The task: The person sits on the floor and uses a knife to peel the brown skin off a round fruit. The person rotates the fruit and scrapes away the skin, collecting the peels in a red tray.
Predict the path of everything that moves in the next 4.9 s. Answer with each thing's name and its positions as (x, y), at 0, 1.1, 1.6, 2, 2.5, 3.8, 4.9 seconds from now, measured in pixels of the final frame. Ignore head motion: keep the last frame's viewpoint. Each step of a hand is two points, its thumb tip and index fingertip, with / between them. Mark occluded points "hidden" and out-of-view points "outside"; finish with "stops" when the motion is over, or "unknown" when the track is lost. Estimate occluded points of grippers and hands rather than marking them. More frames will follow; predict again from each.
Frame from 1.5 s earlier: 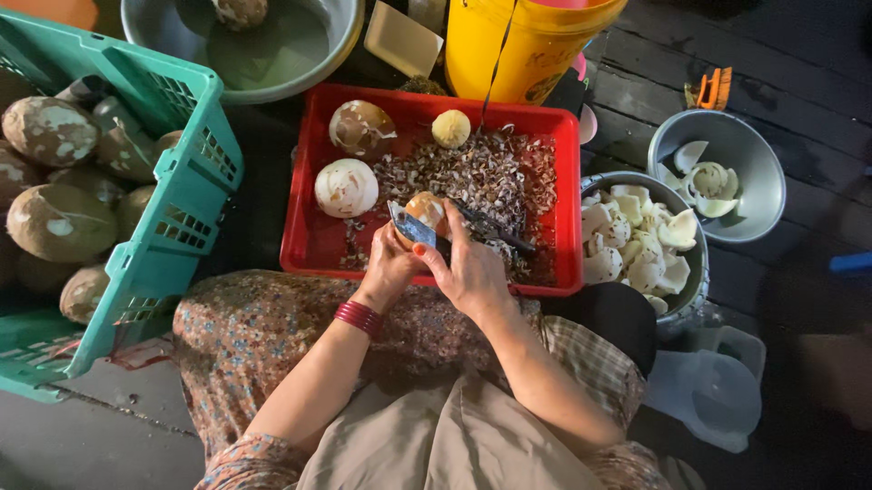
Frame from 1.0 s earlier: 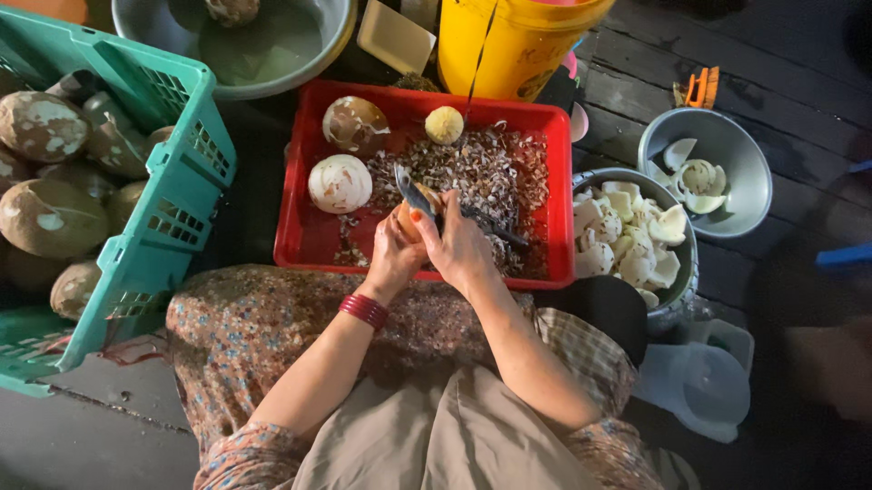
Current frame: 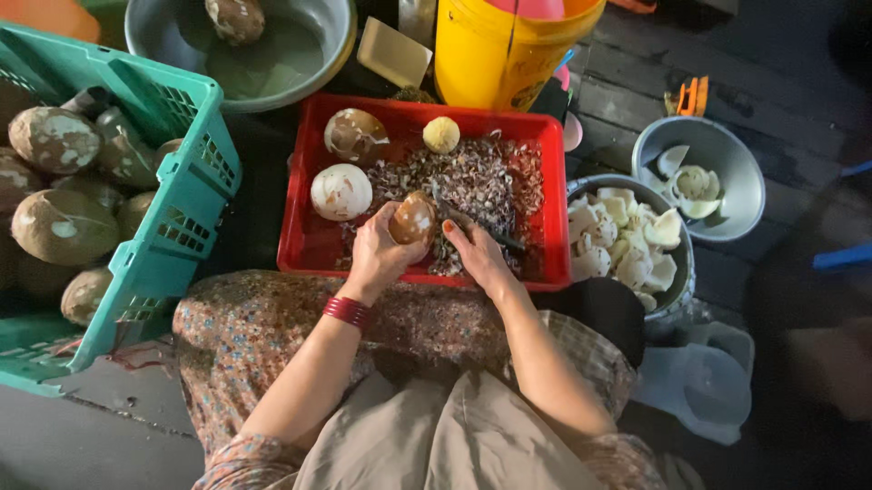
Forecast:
brown-skinned coconut piece: (414, 220) (413, 242) stops
broad-bladed knife: (454, 222) (463, 242) (415, 243) (412, 236) (410, 233) (416, 244) (410, 235)
left hand: (423, 244)/(412, 217) (386, 204)/(391, 226) (382, 205)/(394, 217) (384, 210)/(397, 220) (386, 215)/(396, 222) (375, 205)/(394, 228) (376, 212)/(390, 229)
right hand: (450, 221)/(448, 217) (455, 231)/(452, 205) (409, 258)/(432, 204) (412, 248)/(430, 204) (413, 236)/(429, 220) (415, 257)/(435, 206) (408, 250)/(429, 210)

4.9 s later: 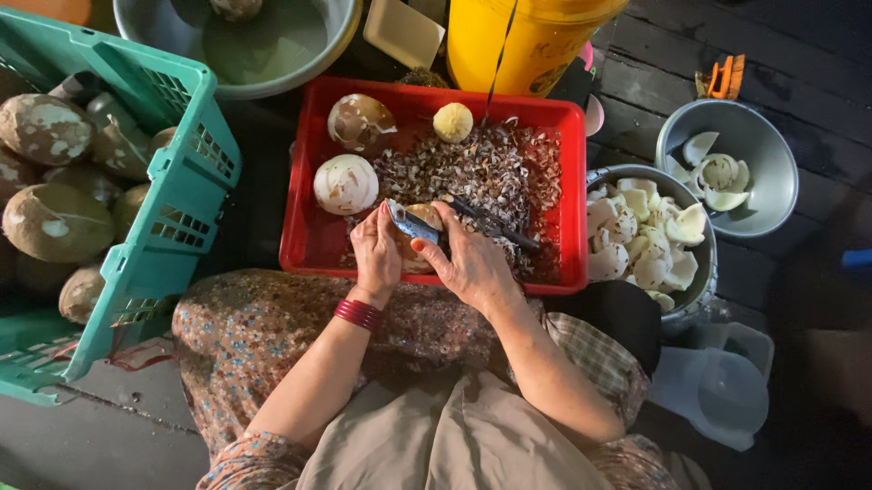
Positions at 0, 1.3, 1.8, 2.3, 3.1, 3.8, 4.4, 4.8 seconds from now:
brown-skinned coconut piece: (417, 234) (427, 236) (431, 238) (422, 231) (417, 230) (441, 224) (436, 234) (433, 233)
broad-bladed knife: (418, 229) (430, 225) (448, 234) (465, 242) (473, 257) (491, 234) (481, 218) (465, 210)
left hand: (383, 203)/(398, 220) (400, 203)/(411, 216) (413, 210)/(421, 213) (394, 196)/(403, 215) (372, 201)/(400, 199) (400, 211)/(418, 207) (406, 222)/(420, 226) (420, 216)/(417, 219)
right hand: (416, 245)/(439, 201) (426, 242)/(446, 197) (443, 204)/(444, 222) (452, 212)/(443, 213) (461, 212)/(450, 197) (494, 201)/(470, 210) (477, 206)/(458, 207) (469, 222)/(460, 198)

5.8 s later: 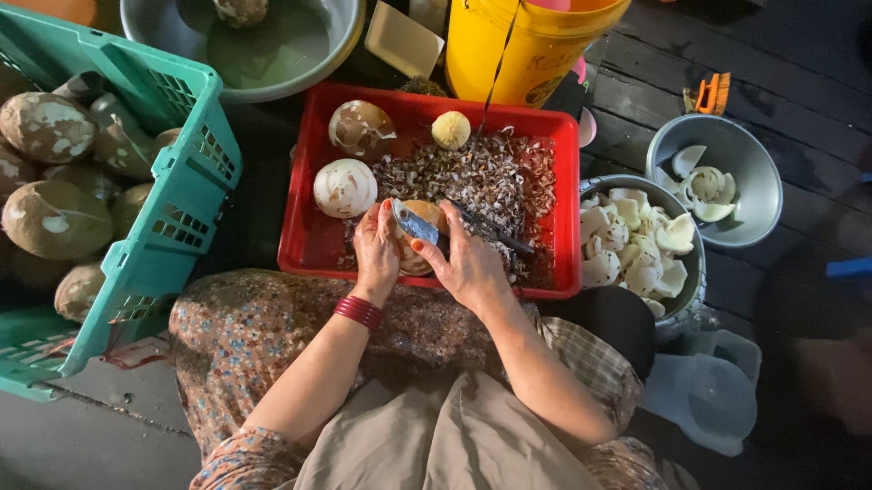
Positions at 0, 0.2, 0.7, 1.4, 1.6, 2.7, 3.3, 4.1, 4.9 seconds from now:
broad-bladed knife: (422, 230) (463, 238) (427, 239) (433, 227) (424, 247) (439, 228) (431, 246) (491, 240) (472, 236)
left hand: (385, 203)/(398, 217) (384, 206)/(397, 219) (381, 205)/(397, 215) (393, 206)/(402, 224) (388, 202)/(399, 223) (397, 206)/(407, 225) (394, 205)/(405, 222) (391, 201)/(395, 223) (406, 206)/(413, 226)
right hand: (414, 241)/(444, 200) (452, 214)/(440, 208) (422, 253)/(451, 197) (434, 242)/(451, 210) (421, 261)/(451, 203) (430, 242)/(453, 210) (429, 259)/(454, 202) (488, 217)/(481, 204) (470, 219)/(464, 209)

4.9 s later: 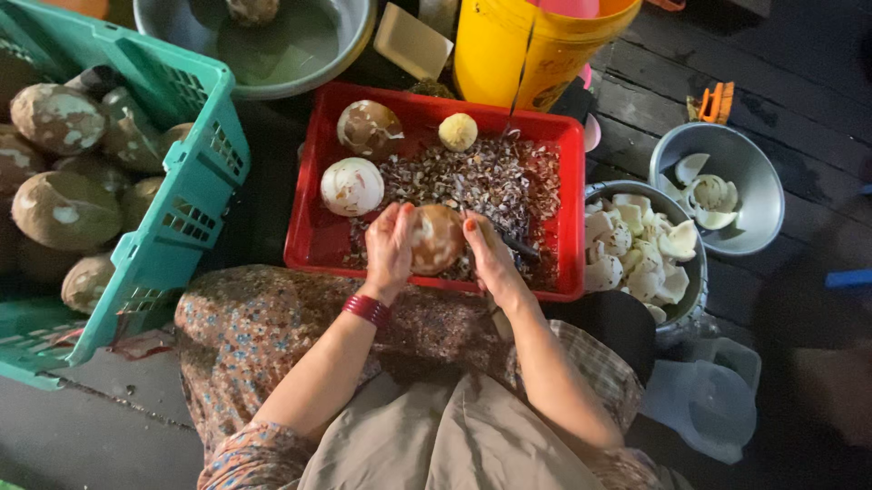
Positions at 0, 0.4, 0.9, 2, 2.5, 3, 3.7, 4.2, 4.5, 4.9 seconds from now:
broad-bladed knife: (476, 238) (428, 237) (427, 225) (435, 246) (431, 234) (457, 223) (448, 206) (459, 218) (461, 211) (482, 200)
left hand: (411, 207)/(417, 226) (397, 205)/(410, 213) (396, 206)/(410, 220) (407, 207)/(412, 225) (399, 210)/(400, 226) (412, 217)/(408, 236) (411, 213)/(408, 233) (428, 271)/(420, 224) (436, 267)/(433, 223) (444, 268)/(432, 230)
right hand: (474, 220)/(468, 211) (422, 253)/(461, 201) (424, 235)/(455, 201) (431, 261)/(458, 204) (421, 248)/(454, 205) (453, 225)/(454, 210) (453, 224)/(446, 198) (462, 225)/(456, 198) (459, 224)/(460, 202) (480, 215)/(495, 193)

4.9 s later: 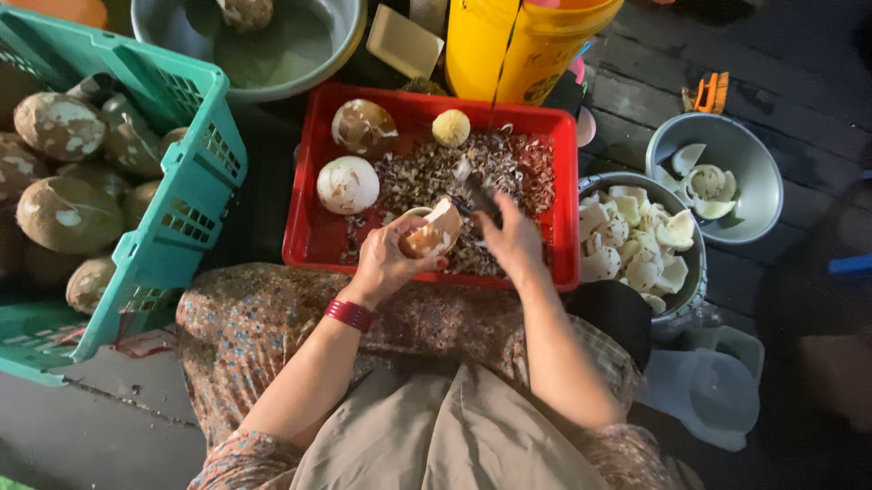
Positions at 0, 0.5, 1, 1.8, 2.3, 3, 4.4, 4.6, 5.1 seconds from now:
broad-bladed knife: (477, 195) (495, 186) (511, 187) stops
thin black peeler: (466, 210) (466, 210) (477, 216) (497, 213) (456, 213) hidden (425, 218) (419, 214) (446, 207)
left hand: (442, 263)/(430, 226) (425, 243)/(415, 218) (428, 245)/(417, 223) (452, 261)/(439, 216) (447, 247)/(439, 218) (449, 247)/(444, 221) (438, 244)/(426, 239) (442, 251)/(431, 240) (435, 258)/(425, 251)
right hand: (477, 211)/(492, 189) (498, 238)/(496, 229) (506, 248)/(497, 230) (498, 217)/(496, 209) (466, 218)/(457, 213) (442, 207)/(444, 209) (426, 231)/(428, 213) (425, 233)/(429, 212) (438, 219)/(437, 211)

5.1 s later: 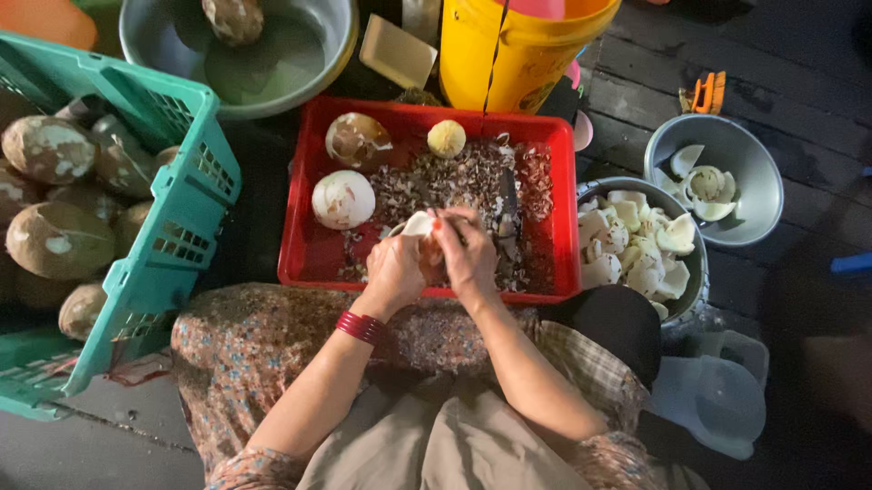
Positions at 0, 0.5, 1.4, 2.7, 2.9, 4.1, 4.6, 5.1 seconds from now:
thin black peeler: (443, 220) (414, 226) (430, 218) (449, 196) (449, 196) (446, 197) (452, 219) (457, 208)

